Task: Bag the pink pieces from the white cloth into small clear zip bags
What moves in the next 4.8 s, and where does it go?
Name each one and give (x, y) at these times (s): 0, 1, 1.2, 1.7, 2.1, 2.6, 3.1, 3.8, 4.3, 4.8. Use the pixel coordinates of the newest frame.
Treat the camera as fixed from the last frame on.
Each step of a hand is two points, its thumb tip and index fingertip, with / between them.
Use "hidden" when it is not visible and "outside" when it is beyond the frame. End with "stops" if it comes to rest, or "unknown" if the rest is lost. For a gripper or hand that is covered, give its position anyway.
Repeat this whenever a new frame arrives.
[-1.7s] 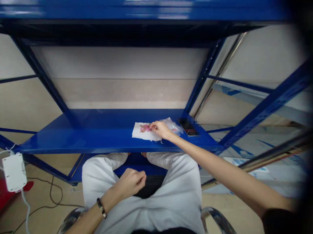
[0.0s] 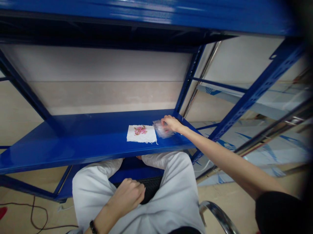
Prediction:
small clear zip bag: (163, 128) (115, 139) stops
small clear zip bag: hidden hidden hidden hidden (163, 127) (144, 171) (135, 179) (138, 168) (143, 174) (142, 169)
left hand: (143, 189)/(140, 195) (140, 183)/(137, 187) (136, 178)/(133, 184) (140, 184)/(137, 191) (141, 185)/(138, 192) (130, 156)/(137, 160) (138, 168)/(136, 169) (144, 172)/(142, 180) (141, 174)/(139, 182) (143, 181)/(141, 185)
right hand: (164, 127)/(163, 125) (118, 137)/(121, 136) (113, 139)/(113, 135) (154, 123)/(150, 122) (168, 127)/(168, 126) (153, 163)/(154, 165) (143, 168)/(141, 174) (143, 171)/(144, 170) (143, 170)/(144, 170) (148, 175)/(143, 162)

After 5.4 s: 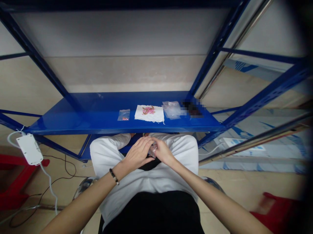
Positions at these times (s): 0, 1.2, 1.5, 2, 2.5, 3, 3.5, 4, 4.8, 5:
small clear zip bag: (152, 151) (144, 143) (143, 144) (140, 142) (139, 143) (139, 145) (143, 147) (141, 147) (137, 144) (138, 144)
small pink piece: hidden hidden hidden hidden (153, 111) (156, 116) (143, 141) hidden hidden hidden
left hand: (156, 159)/(156, 142) (145, 147)/(146, 138) (144, 147)/(146, 143) (147, 141)/(149, 138) (146, 138)/(146, 137) (148, 140)/(150, 140) (153, 149)/(153, 143) (149, 142)/(149, 142) (139, 132)/(144, 135) (139, 132)/(145, 136)
right hand: (150, 146)/(146, 139) (146, 149)/(144, 149) (145, 148)/(142, 144) (158, 113)/(156, 113) (154, 112)/(155, 113) (156, 115)/(157, 117) (144, 141)/(143, 141) (154, 115)/(152, 113) (154, 111)/(153, 112) (154, 112)/(153, 113)

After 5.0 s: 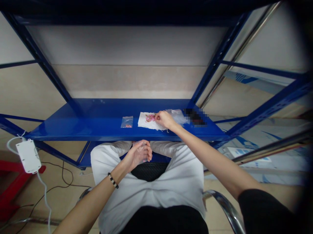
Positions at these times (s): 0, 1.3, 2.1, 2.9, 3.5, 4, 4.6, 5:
small clear zip bag: (142, 154) (142, 156) (139, 154) (144, 160) (147, 161) (145, 166) (144, 164) (144, 160)
small pink piece: hidden hidden (151, 118) (148, 148) (148, 154) (149, 150) hidden hidden
left hand: (143, 141)/(150, 146) (146, 145)/(150, 145) (141, 140)/(145, 141) (155, 155)/(155, 156) (157, 161)/(155, 159) (155, 158)/(155, 164) (153, 156)/(154, 155) (148, 146)/(156, 151)
right hand: (157, 119)/(156, 121) (153, 117)/(150, 120) (154, 120)/(152, 121) (148, 147)/(148, 148) (149, 153)/(149, 155) (150, 151)/(149, 152) (151, 150)/(150, 154) (162, 122)/(159, 121)

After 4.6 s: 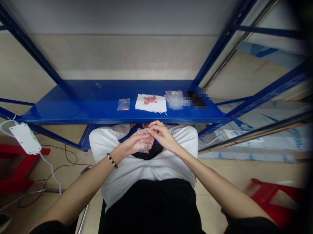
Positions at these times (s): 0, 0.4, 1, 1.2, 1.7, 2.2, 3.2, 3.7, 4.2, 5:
small clear zip bag: (142, 143) (142, 139) (138, 134) (138, 134) (139, 137) (140, 138) (139, 137) (141, 138) stops
small pink piece: hidden hidden hidden (153, 99) (150, 100) (138, 126) hidden hidden hidden hidden
small pink piece: hidden hidden hidden hidden hidden hidden hidden (153, 99) (140, 129) hidden
left hand: (150, 135)/(152, 135) (146, 126)/(153, 131) (135, 117)/(145, 124) (134, 117)/(146, 125) (146, 127)/(147, 128) (147, 131)/(147, 132) (146, 127)/(149, 128) (146, 128)/(149, 128) (150, 136)/(148, 135) (149, 130)/(148, 130)
right hand: (148, 130)/(148, 135) (161, 102)/(158, 101) (153, 101)/(152, 102) (153, 100)/(153, 102) (151, 100)/(150, 101) (139, 125)/(139, 128) (156, 99)/(155, 100) (154, 98)/(153, 100) (141, 129)/(141, 130) (166, 92)/(161, 90)

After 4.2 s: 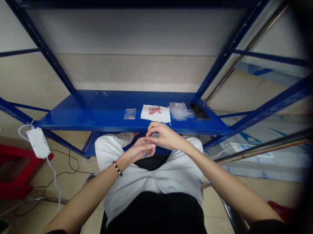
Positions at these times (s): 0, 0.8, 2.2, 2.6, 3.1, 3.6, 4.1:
small pink piece: hidden hidden (157, 133) (156, 132) (153, 142) hidden hidden
left hand: (155, 146)/(153, 145) (154, 140)/(153, 140) (147, 133)/(155, 136) (155, 139)/(160, 144) (159, 151)/(157, 151) (157, 149)/(158, 149) (158, 148)/(156, 149)
right hand: (147, 139)/(147, 140) (170, 105)/(166, 103) (158, 134)/(158, 133) (158, 133)/(156, 132) (154, 142)/(153, 141) (152, 144)/(151, 145) (153, 143)/(152, 145)

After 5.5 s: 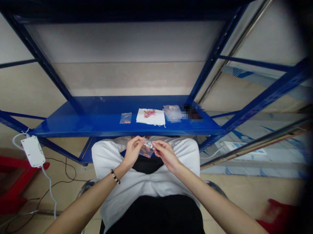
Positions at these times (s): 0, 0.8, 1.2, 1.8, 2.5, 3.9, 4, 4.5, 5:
small clear zip bag: (147, 149) (149, 154) (148, 154) (148, 153) (148, 155) (120, 118) (123, 118) stops
left hand: (145, 140)/(146, 144) (149, 144)/(150, 149) (149, 144)/(149, 149) (149, 144)/(150, 148) (149, 143)/(149, 149) (122, 115)/(118, 106) (120, 117)/(123, 112) (140, 158)/(141, 161) (144, 160)/(145, 163)
right hand: (153, 143)/(153, 147) (150, 145)/(152, 153) (150, 146)/(151, 148) (151, 143)/(151, 147) (152, 145)/(152, 149) (166, 135)/(167, 130) (173, 126)/(175, 120) (171, 106)/(168, 103) (176, 108)/(176, 108)

